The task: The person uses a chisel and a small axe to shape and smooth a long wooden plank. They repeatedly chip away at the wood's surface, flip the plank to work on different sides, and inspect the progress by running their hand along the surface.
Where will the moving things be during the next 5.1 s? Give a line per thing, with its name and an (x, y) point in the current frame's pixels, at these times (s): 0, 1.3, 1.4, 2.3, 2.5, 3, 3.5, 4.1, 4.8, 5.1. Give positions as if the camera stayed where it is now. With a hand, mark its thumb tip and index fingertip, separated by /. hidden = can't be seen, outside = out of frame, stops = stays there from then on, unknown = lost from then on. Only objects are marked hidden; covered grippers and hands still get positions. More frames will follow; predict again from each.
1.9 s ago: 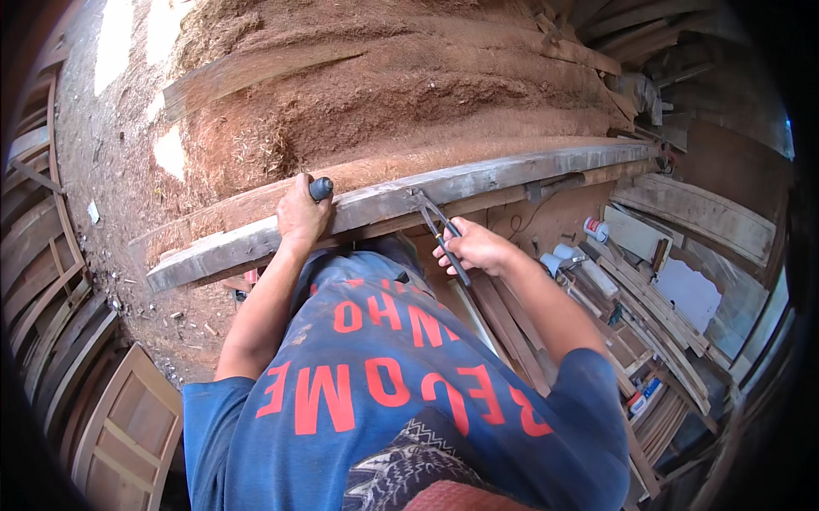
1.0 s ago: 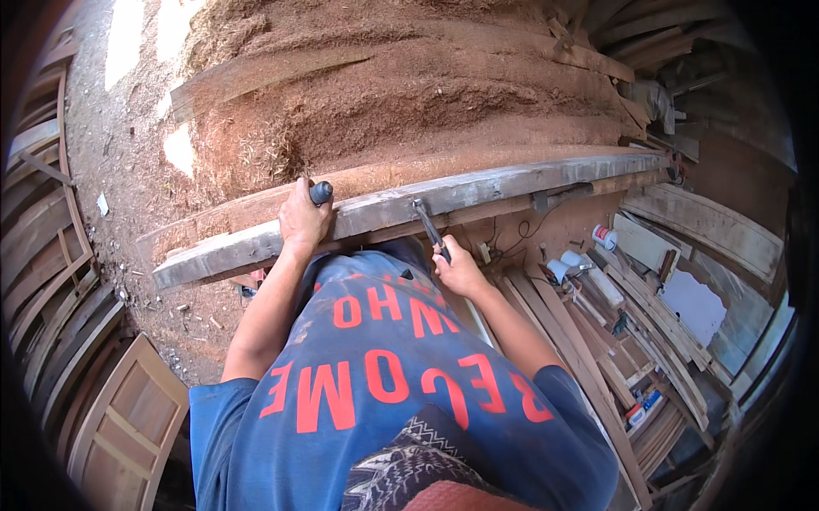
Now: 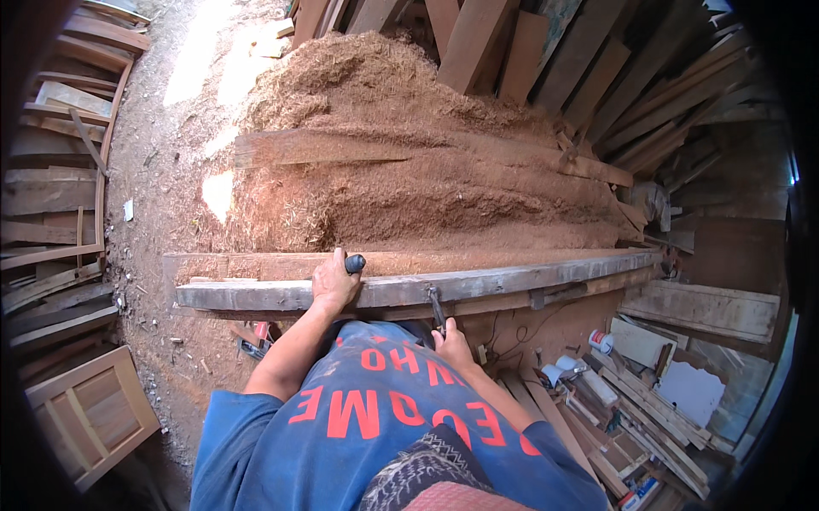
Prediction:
metal pincers with dark handles: (438, 312) (453, 302) (487, 301) (590, 293) (598, 293) (506, 268) (376, 306) (357, 300) (307, 312) (311, 312)
chisel with black handle: (352, 263) (337, 261) (339, 257) (381, 287) (384, 308) (343, 366) (262, 351) (215, 296) stops
left hand: (358, 269)/(343, 261) (348, 262)/(336, 254) (353, 257)/(338, 249) (395, 273)/(378, 272) (397, 293)/(377, 292) (350, 355)/(339, 360) (271, 341)/(257, 343) (229, 297)/(207, 277) stops
right hand: (434, 333)/(446, 327) (447, 323)/(454, 318) (476, 319)/(482, 316) (579, 302)/(581, 302) (584, 296)/(585, 293) (510, 296)/(506, 290) (390, 329)/(387, 325) (363, 316)/(367, 321) (315, 323)/(320, 330) (315, 330)/(318, 336)

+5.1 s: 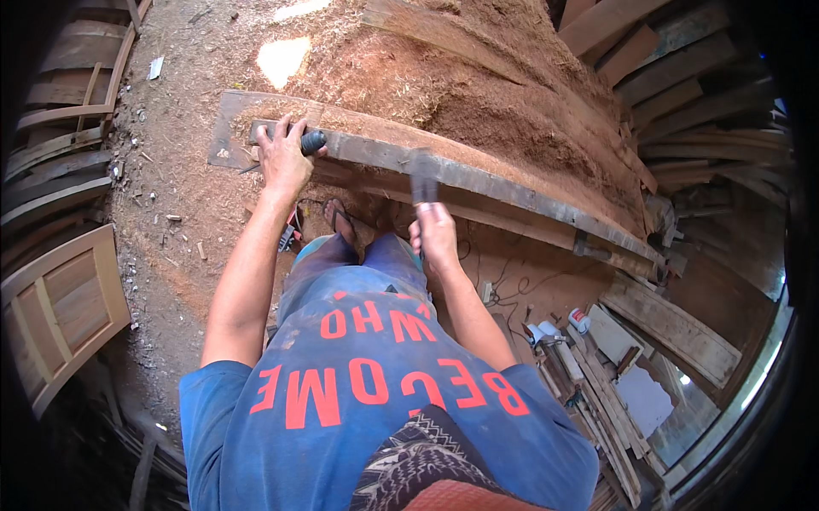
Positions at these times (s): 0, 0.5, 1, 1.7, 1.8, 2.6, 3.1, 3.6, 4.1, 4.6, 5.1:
metal pincers with dark handles: (424, 185) (410, 202) (463, 203) (455, 198) (397, 184) (425, 168) (457, 156) (429, 153) (438, 136) (406, 179) (405, 217)
chisel with black handle: (306, 143) (304, 143) (305, 139) (302, 139) (302, 135) (307, 135) (303, 133) (304, 131) (300, 131) (363, 193) (390, 196)
left hand: (319, 152)/(304, 121) (319, 149)/(302, 121) (317, 146)/(300, 118) (318, 143)/(301, 118) (317, 143)/(302, 116) (323, 144)/(304, 117) (324, 143)/(300, 113) (324, 143)/(301, 112) (318, 141)/(297, 112) (377, 183)/(374, 158) (415, 195)/(401, 177)
right hand: (422, 205)/(420, 214) (406, 217)/(404, 226) (442, 205)/(437, 213) (439, 209)/(435, 215) (391, 205)/(394, 210) (456, 176)/(456, 164) (461, 157)/(458, 149) (462, 153)/(460, 145) (462, 156)/(464, 147) (414, 219)/(430, 200) (557, 266)/(563, 254)

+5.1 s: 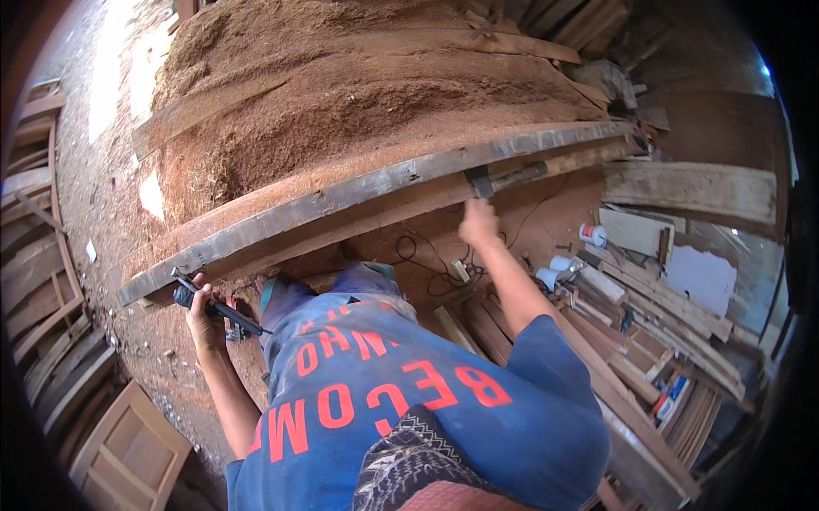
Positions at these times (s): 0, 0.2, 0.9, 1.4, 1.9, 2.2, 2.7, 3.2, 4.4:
metal pincers with dark handles: (218, 304) (231, 307) (191, 320) (150, 267) (154, 266) (154, 262) (154, 263) (153, 262) (173, 323)
chisel with black handle: (192, 299) (207, 307) (181, 314) (156, 277) (161, 278) (161, 277) (162, 277) (161, 275) (160, 315)
small axe with wooden handle: (499, 180) (499, 180) (445, 254) (263, 290) (168, 279) (181, 274) (178, 268) (180, 266) (212, 274)
left hand: (205, 287)/(201, 274) (218, 295)/(211, 283) (191, 308)/(184, 306) (161, 278)/(142, 257) (159, 279)/(148, 261) (162, 280)/(151, 259) (161, 277)/(151, 260) (160, 277)/(151, 261) (168, 310)/(161, 300)
right hand: (470, 224)/(471, 204) (501, 198)/(500, 182) (444, 234)/(444, 239) (301, 284)/(302, 261) (200, 260)/(198, 242) (215, 255)/(208, 238) (218, 257)/(211, 236) (216, 253)/(211, 229) (253, 267)/(255, 251)

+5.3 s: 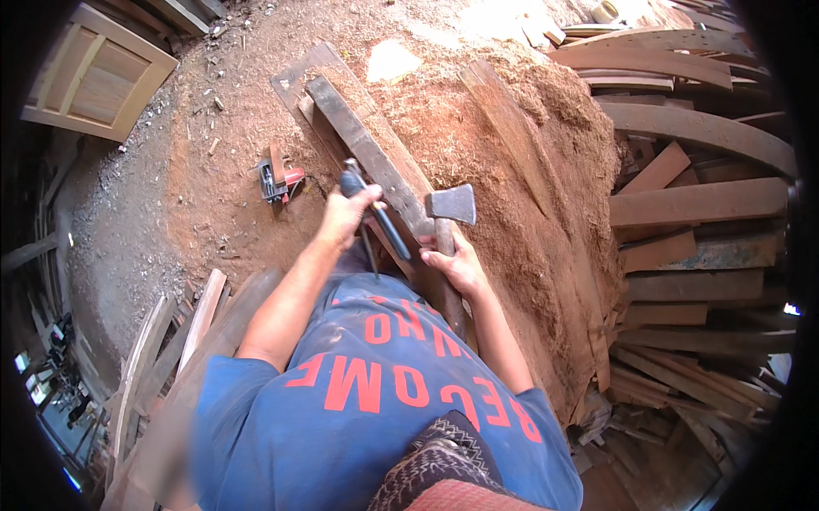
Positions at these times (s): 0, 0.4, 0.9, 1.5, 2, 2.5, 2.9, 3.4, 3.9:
metal pincers with dark handles: (377, 211) (299, 114) (297, 93) stops
chisel with black handle: (353, 193) (297, 92) (264, 82) (333, 114) (333, 110) (351, 104) (351, 102) (348, 95) (338, 112)
small axe with wooden handle: (447, 239) (474, 261) (467, 248) (476, 221) (485, 209) (475, 104) (393, 50) (364, 23) (437, 80)
left hand: (378, 187)/(372, 190) (311, 97)/(299, 93) (284, 73)/(275, 75) (345, 104)/(344, 105) (348, 94)/(339, 95) (372, 84)/(365, 93) (368, 81)/(360, 87) (365, 82)/(362, 87) (352, 97)/(347, 97)
right hand: (424, 255)/(428, 238) (450, 274)/(457, 262) (438, 262)/(452, 250) (447, 235)/(463, 227) (455, 224)/(468, 214) (443, 124)/(467, 113) (412, 57)/(406, 53) (386, 36)/(377, 33) (429, 98)/(436, 86)

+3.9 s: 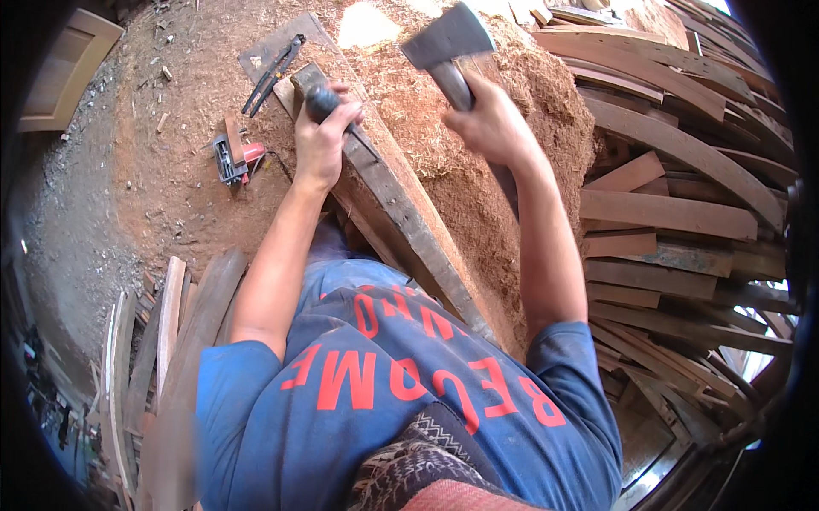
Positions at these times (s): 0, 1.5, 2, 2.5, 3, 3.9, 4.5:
chisel with black handle: (337, 118) (346, 172) (343, 169) (396, 206) (400, 206) (316, 187) (312, 144)
small axe with wooden handle: (461, 92) (507, 215) (510, 220) (545, 293) (447, 245) (455, 243) (456, 240)
left hand: (355, 101)/(347, 97) (375, 161)/(365, 156) (376, 155)/(364, 151) (427, 192)/(417, 192) (430, 194)/(417, 194) (303, 188)/(303, 178) (310, 142)/(301, 126)
right hand: (450, 114)/(456, 97) (488, 243)/(495, 217) (490, 250)/(499, 226) (485, 275)/(495, 270) (447, 258)/(455, 253) (442, 263)/(447, 245) (443, 262)/(450, 247)

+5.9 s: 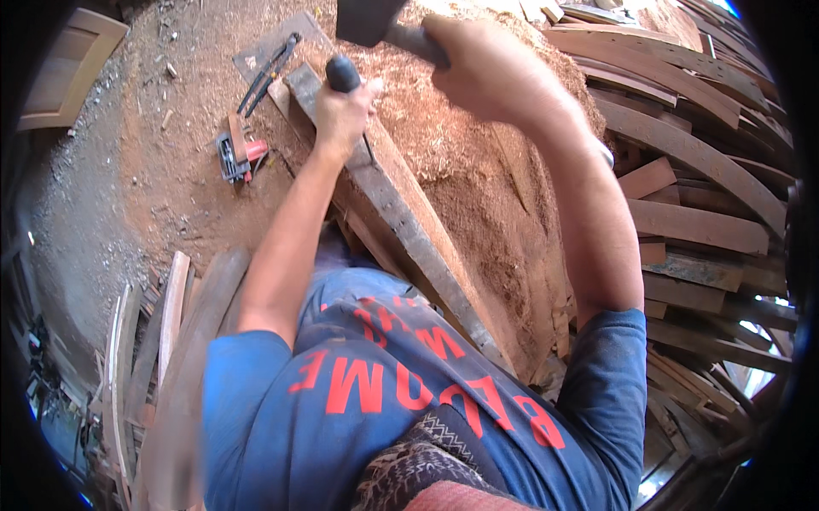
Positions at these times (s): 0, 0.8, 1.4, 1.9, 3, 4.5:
chisel with black handle: (351, 100) (351, 95) (423, 149) (312, 65) (311, 53) (315, 63)
small axe with wooden handle: (412, 41) (466, 129) (487, 172) (448, 274) (326, 159) (350, 185)
left hand: (382, 83)/(369, 88) (371, 81)/(364, 89) (459, 147)/(437, 150) (326, 79)/(323, 53) (310, 77)/(316, 58) (313, 84)/(319, 65)
right hand: (450, 59)/(434, 47) (371, 13)/(364, 12) (480, 196)/(481, 181) (433, 291)/(435, 272) (312, 169)/(325, 178) (334, 191)/(347, 198)

